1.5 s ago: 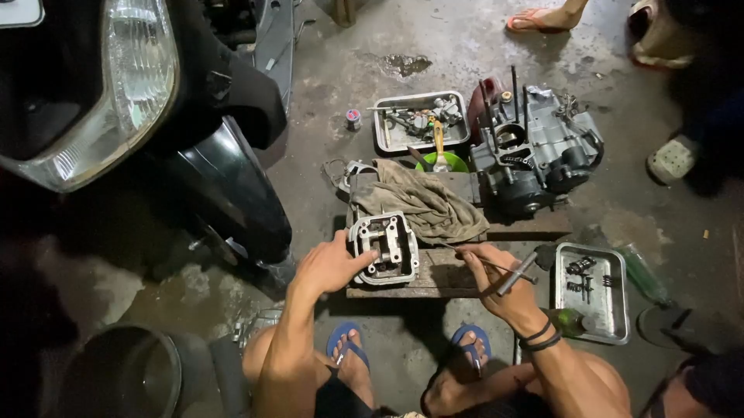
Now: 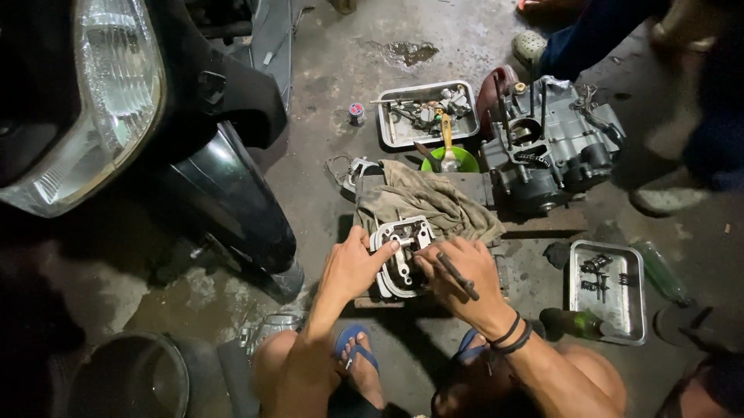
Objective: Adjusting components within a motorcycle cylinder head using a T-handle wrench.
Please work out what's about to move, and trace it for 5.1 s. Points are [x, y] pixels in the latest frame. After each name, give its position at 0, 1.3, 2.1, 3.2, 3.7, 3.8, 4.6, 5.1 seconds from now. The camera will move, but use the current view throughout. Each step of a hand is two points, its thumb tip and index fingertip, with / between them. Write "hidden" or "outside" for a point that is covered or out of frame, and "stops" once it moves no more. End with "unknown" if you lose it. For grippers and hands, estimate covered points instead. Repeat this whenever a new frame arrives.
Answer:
T-handle wrench: [442, 268] [443, 273] [451, 267] [452, 268] [454, 262] stops
right hand: [418, 257]/[422, 259] [418, 259]/[422, 259] [424, 256]/[429, 256] [427, 256]/[429, 257] [433, 252]/[431, 254] stops

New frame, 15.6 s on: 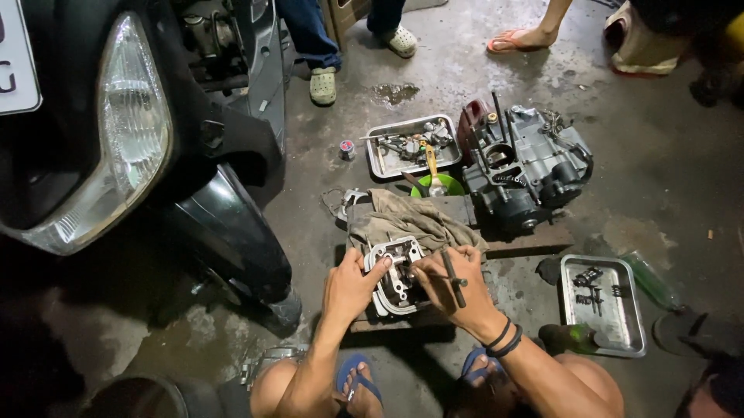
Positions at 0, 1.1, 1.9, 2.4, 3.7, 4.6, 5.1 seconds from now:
T-handle wrench: [438, 274] [432, 287] [441, 281] [432, 287] [432, 280] [469, 248] [475, 248]
left hand: [388, 263]/[361, 274] [389, 261]/[361, 274] [388, 260]/[361, 272] [387, 260]/[361, 274] [388, 261]/[360, 272] [405, 262]/[398, 243] [368, 250]/[365, 250]
right hand: [417, 268]/[417, 269] [410, 274]/[414, 276] [412, 274]/[412, 273] [413, 283]/[412, 273] [408, 272]/[409, 271] [459, 241]/[447, 246] [478, 234]/[465, 244]

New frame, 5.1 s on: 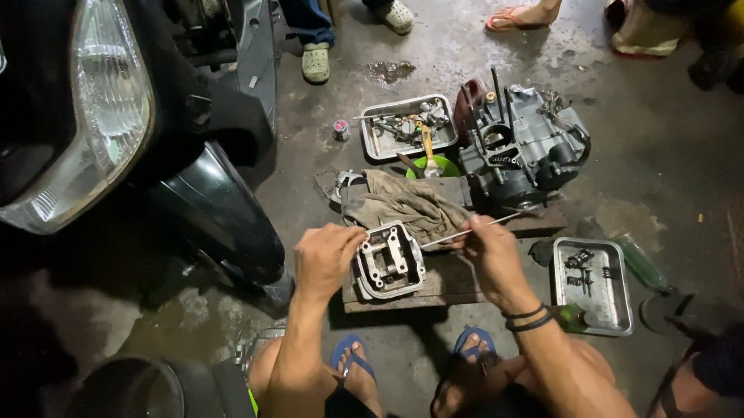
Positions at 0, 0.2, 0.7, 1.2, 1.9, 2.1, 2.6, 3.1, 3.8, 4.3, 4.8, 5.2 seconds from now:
silver motorcycle cylinder head: [387, 260] [387, 260] [395, 267] [383, 262] [430, 257] [433, 252] [493, 251] [493, 229] [466, 212] [536, 201] [493, 213] [486, 212]
T-handle wrench: [471, 230] [481, 231] [493, 234] [495, 237] [502, 237] [522, 220] [537, 210] [513, 200] [467, 191] [562, 191] [500, 190] [496, 193]
left hand: [363, 232]/[360, 232] [357, 228]/[357, 213] [395, 306]/[398, 235] [344, 291]/[390, 248] [439, 291]/[396, 238] [443, 295]/[386, 229] [494, 293]/[448, 216] [504, 272]/[454, 204] [396, 232]/[368, 205] [381, 226]/[370, 214] [375, 225]/[363, 213] [370, 226]/[359, 215]
right hand: [474, 216]/[461, 226] [477, 221]/[465, 232] [479, 219]/[470, 217] [477, 220]/[472, 214] [483, 222]/[469, 214] [500, 211]/[493, 200] [516, 218]/[511, 187] [496, 215]/[500, 184] [457, 232]/[456, 177] [535, 189]/[566, 161] [473, 222]/[488, 171] [471, 227]/[482, 174]

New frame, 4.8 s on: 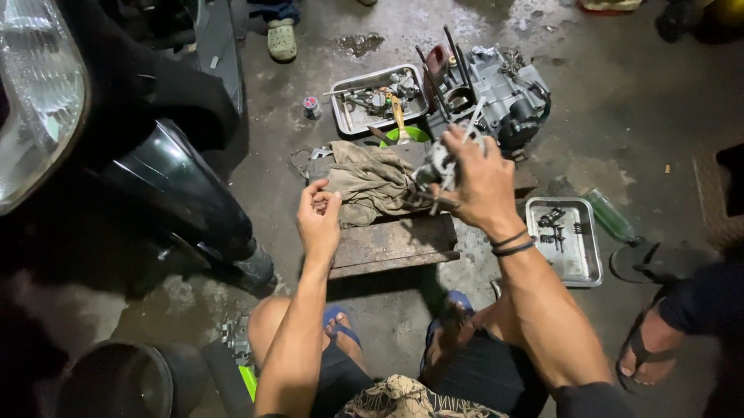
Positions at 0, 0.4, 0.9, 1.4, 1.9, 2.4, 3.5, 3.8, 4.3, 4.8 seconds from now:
silver motorcycle cylinder head: [445, 171] [442, 172] [504, 166] [456, 209] [443, 213] [430, 211] [401, 226] [380, 226] [353, 246] [349, 249]
T-handle wrench: [458, 151] [456, 156] [571, 182] [526, 195] hidden hidden [453, 204] [454, 193] [429, 235] [426, 239]
left hand: [339, 195]/[327, 184] [334, 196]/[323, 186] [352, 199]/[350, 198] [372, 206]/[359, 185] [366, 205]/[361, 191] [366, 207]/[370, 193] [373, 228]/[370, 190] [373, 224]/[348, 195] [342, 224]/[334, 218] [334, 226]/[311, 212]
right hand: [434, 185]/[445, 133] [434, 192]/[442, 138] [557, 156]/[523, 130] [489, 209]/[495, 195] [469, 221]/[480, 199] [478, 187]/[453, 178] [439, 171]/[412, 170] [435, 172]/[432, 157] [418, 231]/[421, 221] [412, 229]/[415, 231]

